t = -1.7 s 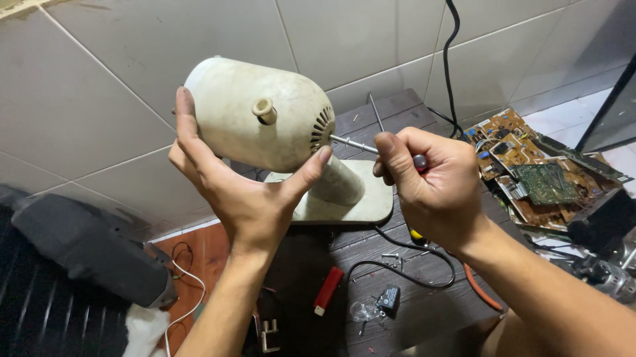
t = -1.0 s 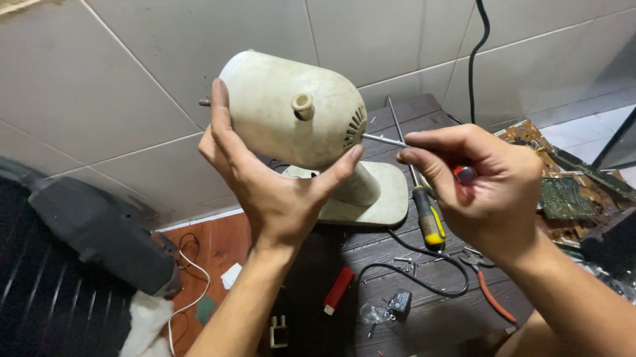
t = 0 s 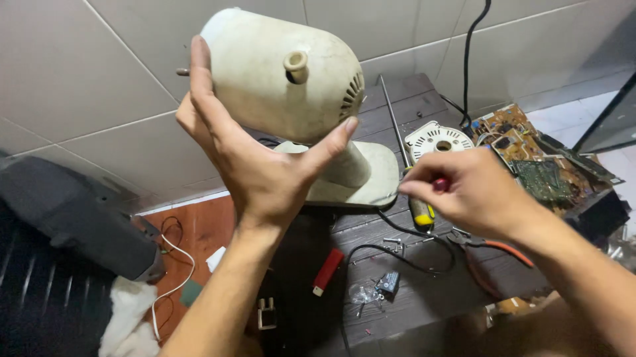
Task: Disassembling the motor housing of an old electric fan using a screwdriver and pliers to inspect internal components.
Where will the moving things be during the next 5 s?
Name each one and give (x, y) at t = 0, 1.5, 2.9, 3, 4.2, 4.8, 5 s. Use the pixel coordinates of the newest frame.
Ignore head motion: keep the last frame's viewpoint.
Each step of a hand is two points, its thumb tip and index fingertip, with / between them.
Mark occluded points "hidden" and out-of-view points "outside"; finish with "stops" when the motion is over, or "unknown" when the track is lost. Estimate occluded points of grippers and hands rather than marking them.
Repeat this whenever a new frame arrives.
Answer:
cream electric fan body: (290, 104) (292, 97) (293, 97) (292, 97) (295, 98) (300, 91) (298, 91)
red-handled screwdriver: (440, 184) (446, 230) (423, 134) (418, 136) (420, 133) (429, 120) (423, 118)
right hand: (401, 191)/(405, 192) (444, 242)/(433, 235) (378, 109)/(372, 103) (376, 107)/(368, 104) (370, 108)/(373, 106) (377, 106)/(375, 101) (374, 108)/(369, 102)

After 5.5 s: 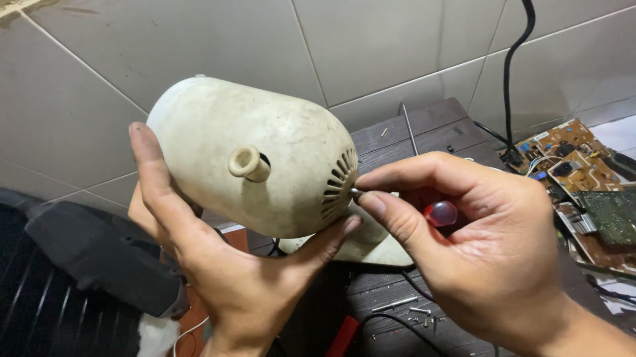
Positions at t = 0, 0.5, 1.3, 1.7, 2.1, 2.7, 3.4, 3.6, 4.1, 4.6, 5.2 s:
red-handled screwdriver: (441, 213) (448, 223) (449, 216) (444, 224) (443, 222) (445, 211) (449, 195) (444, 197) (434, 213) (430, 222) (428, 220)
medium silver screw: (355, 191) (361, 188) (364, 188) (360, 188) (361, 189) (367, 185) (372, 177) (368, 181) stops
left hand: (352, 214)/(131, 136) (359, 215)/(130, 140) (357, 216)/(131, 146) (359, 220)/(127, 147) (355, 220)/(129, 148) (354, 221)/(132, 146) (351, 221)/(136, 146) stops
right hand: (365, 200)/(360, 185) (373, 196)/(373, 185) (373, 192)/(372, 181) (369, 192)/(367, 187) (369, 194)/(368, 185) (375, 187)/(372, 183) (373, 184)/(374, 169) (374, 185)/(375, 174) (378, 187)/(376, 181) stops

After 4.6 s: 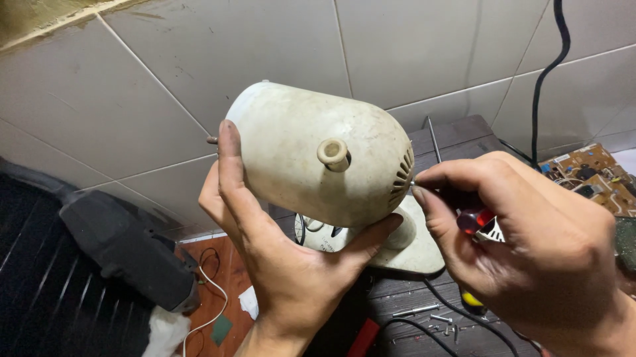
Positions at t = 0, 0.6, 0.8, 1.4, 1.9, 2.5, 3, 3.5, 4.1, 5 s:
red-handled screwdriver: (473, 220) (471, 219) (467, 220) (470, 210) (476, 204) (467, 219) (470, 204) (471, 196) (497, 193) (487, 204)
right hand: (426, 186)/(426, 181) (424, 187)/(423, 183) (423, 187)/(422, 181) (420, 192)/(424, 189) (423, 192)/(423, 188) (423, 190)/(421, 180) (425, 182)/(428, 186) (423, 175)/(428, 191) (436, 181)/(437, 165) (428, 180)/(425, 174)

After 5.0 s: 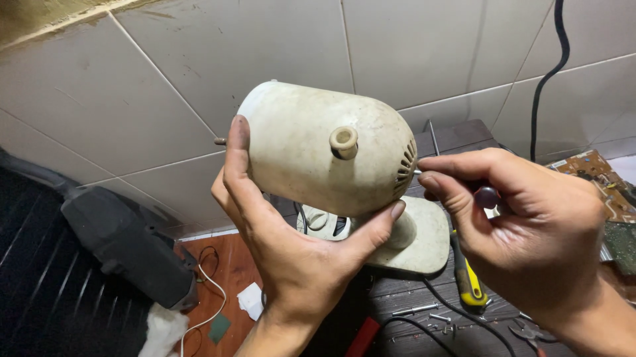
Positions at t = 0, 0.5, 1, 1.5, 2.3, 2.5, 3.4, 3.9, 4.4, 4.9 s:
cream electric fan body: (334, 170) (334, 169) (331, 168) (328, 193) (323, 225) (321, 226) (334, 171) stops
red-handled screwdriver: (486, 197) (482, 195) (517, 212) (487, 275) (460, 332) (412, 343) (399, 291) (481, 182) (475, 199) (475, 203)
medium silver screw: (417, 172) (415, 173) (447, 171) (442, 314) (442, 328) (463, 343) stops
short dark screw: hidden hidden hidden hidden outside outside (362, 276) (422, 160) (419, 160) (414, 167)
left hand: (393, 212)/(230, 128) (393, 212)/(230, 129) (399, 208)/(231, 128) (387, 217)/(232, 156) (279, 214)/(248, 191) (281, 212)/(258, 195) (252, 160)/(252, 153) stops
right hand: (431, 174)/(428, 169) (430, 171)/(430, 180) (449, 184)/(462, 191) (464, 335)/(476, 328) (443, 348)/(439, 335) outside (351, 315)/(350, 299) (430, 164)/(427, 150) (421, 162)/(425, 148) (421, 161)/(420, 155)

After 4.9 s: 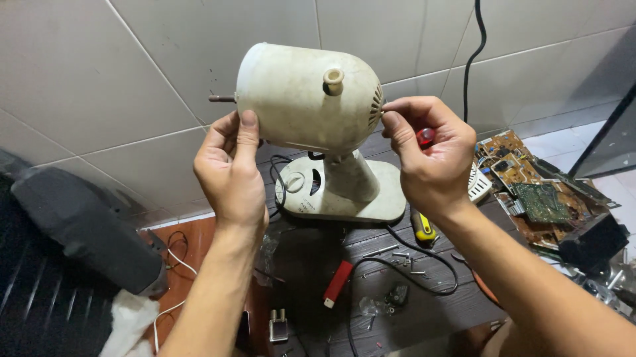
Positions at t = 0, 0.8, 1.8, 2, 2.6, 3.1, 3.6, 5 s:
cream electric fan body: (319, 124) (319, 147) (316, 120) (318, 122) (311, 123) (307, 119) (342, 77) (377, 149)
red-handled screwdriver: (424, 138) (412, 242) (420, 155) (447, 136) (475, 156) (492, 168) (523, 164) hidden
white vented motor cover: (478, 183) (478, 183) (478, 183) (470, 179) (449, 169) (476, 160) (517, 151) (539, 177)
left hand: (249, 112)/(250, 110) (258, 126)/(254, 124) (228, 111)/(243, 72) (220, 116)/(228, 80) (223, 104)/(221, 87) (256, 85)/(253, 70) outside (464, 99)/(468, 87)
right hand: (386, 109)/(386, 104) (375, 286)/(376, 281) (380, 146)/(389, 111) (412, 122)/(409, 107) (440, 209)/(465, 147) (467, 200)/(490, 140) (486, 192)/(523, 128) (454, 218)/(469, 188)

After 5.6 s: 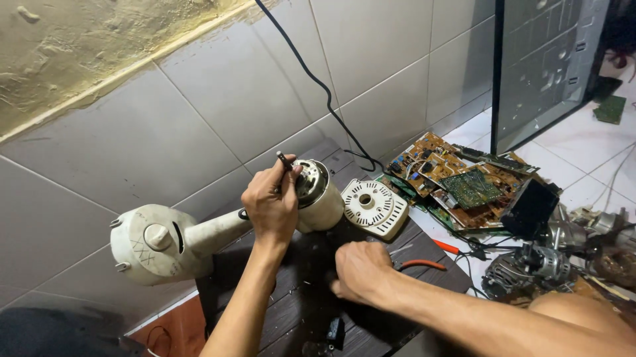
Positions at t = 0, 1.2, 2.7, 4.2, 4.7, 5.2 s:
cream electric fan body: (229, 227) (245, 226) (244, 226) (233, 231) stops
red-handled screwdriver: hidden hidden (421, 142) (365, 198) hidden hidden
white vented motor cover: (373, 207) (374, 204) (347, 153) (295, 168) (312, 177) (311, 184)
left hand: (295, 167)/(295, 157) (326, 184)/(325, 172) (322, 193)/(320, 172) (315, 203)/(282, 151) (290, 176)/(288, 159) (293, 176)/(288, 157)
right hand: (335, 284)/(352, 266) (373, 204)/(390, 185) (380, 144)/(377, 137) (338, 166)/(340, 173) (350, 158)/(347, 153) (340, 161)/(349, 156)

